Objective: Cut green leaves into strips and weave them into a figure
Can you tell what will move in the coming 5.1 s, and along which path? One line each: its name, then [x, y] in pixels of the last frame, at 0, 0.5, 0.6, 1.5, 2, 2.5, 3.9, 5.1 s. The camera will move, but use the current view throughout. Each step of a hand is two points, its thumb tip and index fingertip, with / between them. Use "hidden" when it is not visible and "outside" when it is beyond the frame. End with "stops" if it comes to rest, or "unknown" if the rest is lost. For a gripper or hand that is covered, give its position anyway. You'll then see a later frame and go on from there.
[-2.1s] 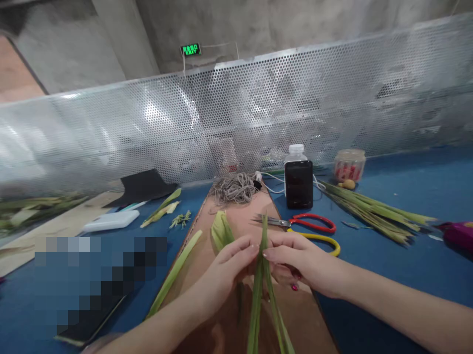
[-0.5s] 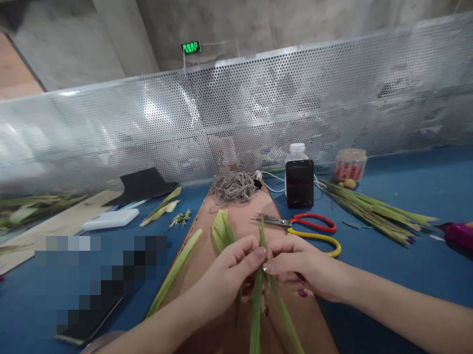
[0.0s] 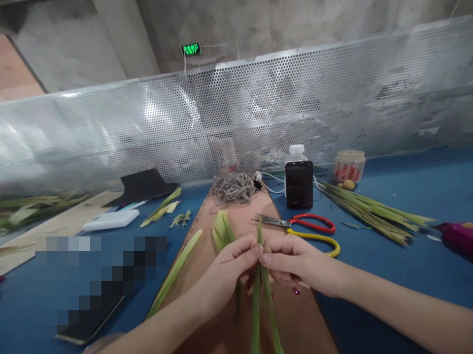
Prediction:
bunch of split green leaf strips: [260, 293] [261, 293] [262, 294] [264, 297] [262, 295] [266, 297] [263, 309] [266, 308]
left hand: [264, 248]/[257, 265] [264, 250]/[264, 269] [265, 251]/[266, 267] [262, 248]/[260, 265] [265, 248]/[262, 269] [265, 254]/[262, 276] [262, 242]/[259, 253] [267, 244]/[268, 262]
right hand: [260, 258]/[278, 270] [267, 262]/[290, 269] [266, 259]/[284, 267] [261, 253]/[276, 262] [265, 257]/[279, 262] [268, 259]/[280, 265] [259, 259]/[274, 269] [265, 242]/[278, 245]

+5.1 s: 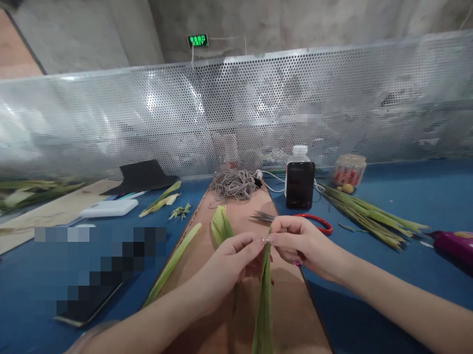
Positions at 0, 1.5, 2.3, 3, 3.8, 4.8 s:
bunch of split green leaf strips: [265, 300] [254, 303] [253, 301] [254, 305] [257, 303] [260, 310]
left hand: [268, 240]/[268, 257] [267, 244]/[262, 253] [263, 244]/[255, 257] [263, 242]/[261, 259] [263, 245]/[260, 263] [260, 245]/[259, 262]
right hand: [267, 238]/[278, 241] [263, 232]/[273, 243] [266, 244]/[273, 250] [263, 250]/[270, 259] [267, 255]/[273, 259] [268, 257]/[271, 262]

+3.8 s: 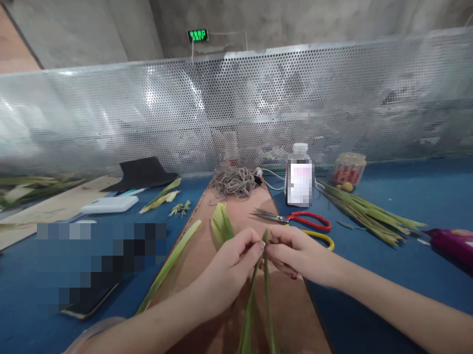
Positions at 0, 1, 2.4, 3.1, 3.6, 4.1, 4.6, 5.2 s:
bunch of split green leaf strips: [256, 297] [259, 303] [261, 303] [259, 305] [261, 304] [261, 304] [262, 306] [259, 297]
left hand: [263, 240]/[260, 259] [260, 241]/[259, 258] [263, 242]/[260, 261] [262, 241]/[257, 261] [267, 242]/[262, 262] [267, 241]/[257, 259] [259, 233]/[256, 250] [236, 206]/[237, 212]
right hand: [266, 250]/[272, 254] [267, 253]/[271, 257] [270, 251]/[276, 259] [268, 256]/[278, 265] [270, 256]/[277, 267] [270, 254]/[273, 268] [271, 250]/[283, 260] [271, 211]/[271, 221]

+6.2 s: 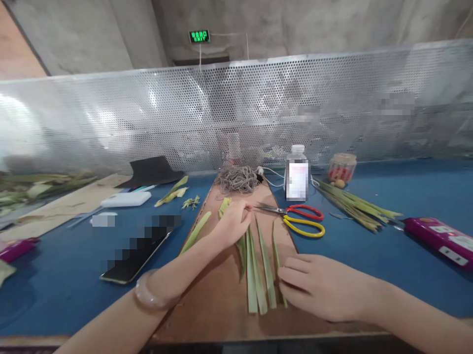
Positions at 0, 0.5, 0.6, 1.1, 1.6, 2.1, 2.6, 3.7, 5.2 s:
bunch of split green leaf strips: [261, 269] [256, 270] [256, 267] [256, 270] [256, 272] [256, 272] [251, 264] [257, 257] [246, 251]
left hand: [249, 213]/[254, 210] [250, 216]/[256, 214] [250, 217]/[256, 215] [258, 227]/[267, 221] [258, 228]/[264, 228] [260, 233]/[269, 229] [260, 217]/[275, 218] [271, 235]/[280, 234] [266, 228]/[270, 231]
right hand: [290, 293]/[292, 295] [279, 302]/[274, 298] [278, 301]/[272, 297] [278, 293]/[272, 297] [275, 292]/[269, 293] [274, 298]/[272, 299] [279, 237]/[276, 245] [277, 235]/[275, 236] [248, 298]/[248, 302]

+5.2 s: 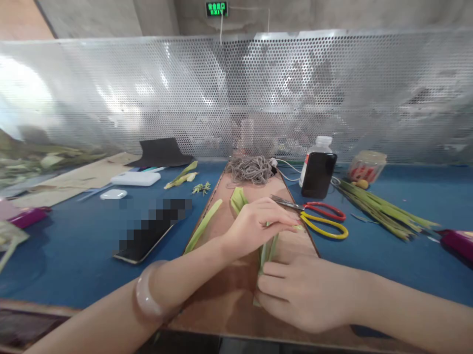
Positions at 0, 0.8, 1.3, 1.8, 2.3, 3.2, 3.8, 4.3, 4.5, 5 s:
bunch of split green leaf strips: [269, 248] [296, 210] [298, 210] [299, 211] [297, 210] [301, 212] [305, 210] [322, 189] [369, 156] [329, 175]
left hand: [295, 225]/[300, 229] [288, 210]/[298, 209] [288, 216]/[304, 211] [289, 217]/[304, 214] [293, 221]/[304, 215] [287, 219]/[304, 216] [295, 217]/[309, 214] [316, 190]/[317, 184] [382, 124]/[372, 116] [330, 158]/[343, 148]
right hand: [270, 299]/[268, 301] [310, 215]/[301, 215] [309, 211]/[306, 211] [311, 211]/[306, 204] [309, 212]/[298, 205] [306, 217]/[302, 202] [307, 210]/[302, 204] [328, 171]/[326, 177] [383, 50]/[366, 73] [337, 73]/[336, 94]

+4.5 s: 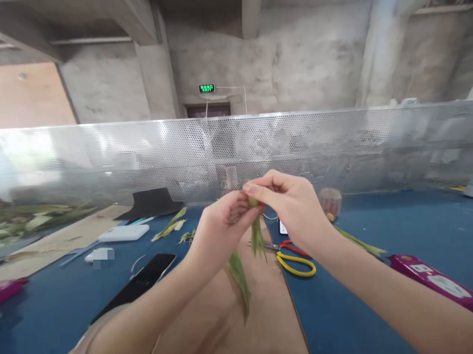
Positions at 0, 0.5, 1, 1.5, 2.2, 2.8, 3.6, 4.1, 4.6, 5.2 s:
bunch of split green leaf strips: [256, 226] [257, 230] [257, 233] [257, 245] [250, 237] [260, 232] [263, 229] [262, 226] [264, 227] [217, 211]
left hand: [263, 208]/[264, 200] [255, 220]/[265, 210] [259, 226]/[264, 217] [259, 227]/[262, 224] [257, 228]/[262, 231] [262, 238]/[268, 238] [263, 247]/[264, 250] [265, 253]/[265, 248] [262, 254]/[253, 227] [218, 217]/[219, 208]
right hand: [248, 185]/[247, 190] [252, 173]/[257, 180] [254, 182]/[254, 185] [255, 190]/[256, 194] [251, 202]/[252, 206] [259, 212]/[257, 214] [264, 209]/[261, 210] [264, 211]/[262, 212] [266, 210]/[265, 213] [235, 215]/[237, 224]

